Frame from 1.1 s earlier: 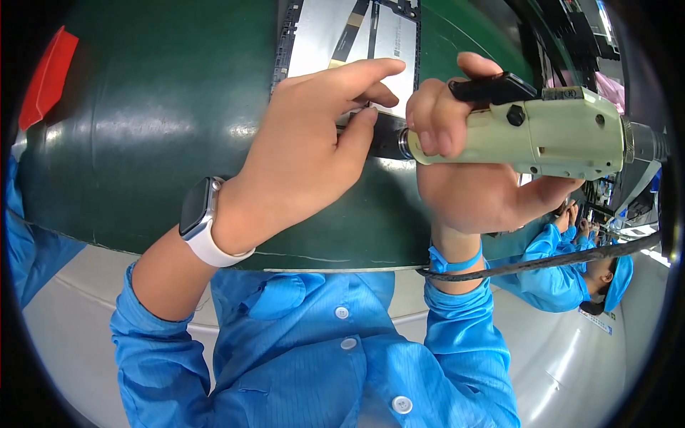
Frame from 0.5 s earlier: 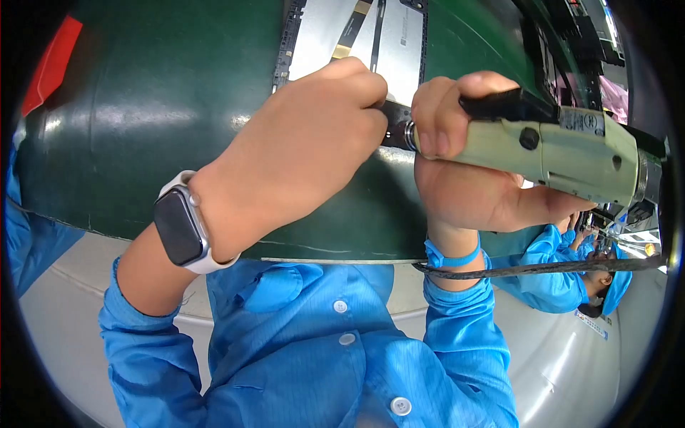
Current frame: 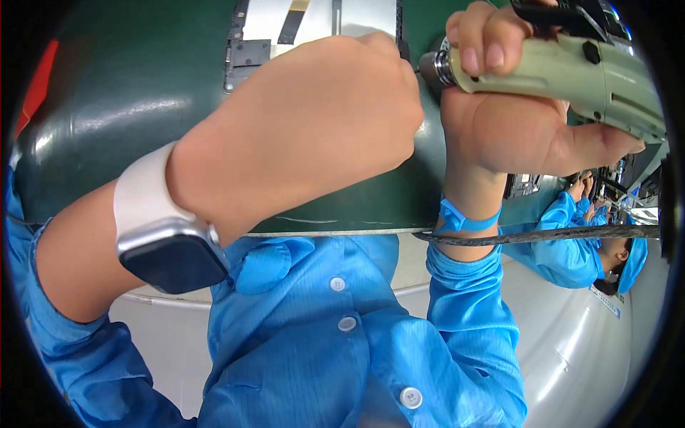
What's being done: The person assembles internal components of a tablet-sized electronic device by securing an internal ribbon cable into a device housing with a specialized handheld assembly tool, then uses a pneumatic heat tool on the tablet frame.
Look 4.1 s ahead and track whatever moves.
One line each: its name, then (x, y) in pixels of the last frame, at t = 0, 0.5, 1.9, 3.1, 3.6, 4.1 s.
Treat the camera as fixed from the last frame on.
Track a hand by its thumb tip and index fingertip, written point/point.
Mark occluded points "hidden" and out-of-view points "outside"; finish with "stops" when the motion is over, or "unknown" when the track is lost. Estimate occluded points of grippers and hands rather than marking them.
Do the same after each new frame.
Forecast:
pale green electric screwdriver: (557, 75) (526, 71) (502, 53) (565, 71) (546, 46) outside
left hand: (339, 115)/(349, 99) (338, 79)/(333, 68) (316, 101)/(334, 79) (311, 98)/(325, 77) (308, 97)/(325, 70) (253, 13)/outside
right hand: (638, 174)/outside (616, 123)/(528, 2) (611, 119)/outside (626, 121)/outside (616, 107)/outside (503, 49)/outside

